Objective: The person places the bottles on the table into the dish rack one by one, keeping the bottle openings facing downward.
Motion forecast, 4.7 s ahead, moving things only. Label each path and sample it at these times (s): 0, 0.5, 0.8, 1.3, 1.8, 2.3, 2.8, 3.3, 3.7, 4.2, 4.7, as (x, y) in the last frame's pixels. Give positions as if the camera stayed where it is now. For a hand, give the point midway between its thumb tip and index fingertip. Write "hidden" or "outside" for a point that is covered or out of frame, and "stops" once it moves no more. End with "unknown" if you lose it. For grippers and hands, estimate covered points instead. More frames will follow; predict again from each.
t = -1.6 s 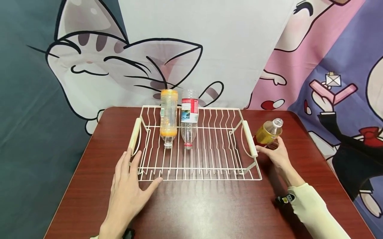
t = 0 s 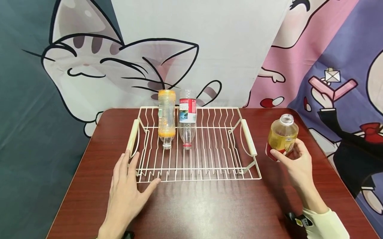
bottle with yellow and red label: (281, 139) (279, 142) (270, 145) (252, 154) (235, 167) (228, 176) (229, 174) (231, 167) (230, 167) (232, 164) (231, 162)
left hand: (147, 166) (146, 166) (150, 162) (179, 166) (216, 174) (216, 180) (212, 178) (210, 176) (210, 176) (213, 182) (215, 184)
right hand: (279, 146) (277, 146) (271, 147) (258, 155) (243, 166) (235, 174) (235, 169) (249, 155) (246, 148) (246, 141) (235, 137)

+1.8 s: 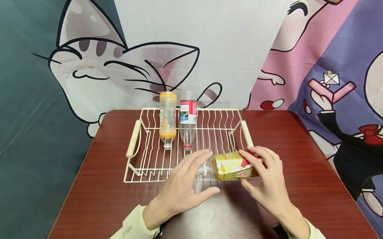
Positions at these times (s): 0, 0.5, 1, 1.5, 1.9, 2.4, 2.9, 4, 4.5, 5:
bottle with yellow and red label: (232, 165) (224, 174) (224, 172) (227, 164) (226, 164) (228, 162) (228, 159) (219, 111) (216, 117) (210, 122)
left hand: (215, 173) (215, 179) (211, 177) (209, 175) (209, 175) (213, 181) (214, 183) (149, 168) stops
right hand: (242, 166) (234, 174) (234, 169) (247, 155) (245, 148) (244, 141) (233, 138) (223, 92) (217, 99) (212, 105)

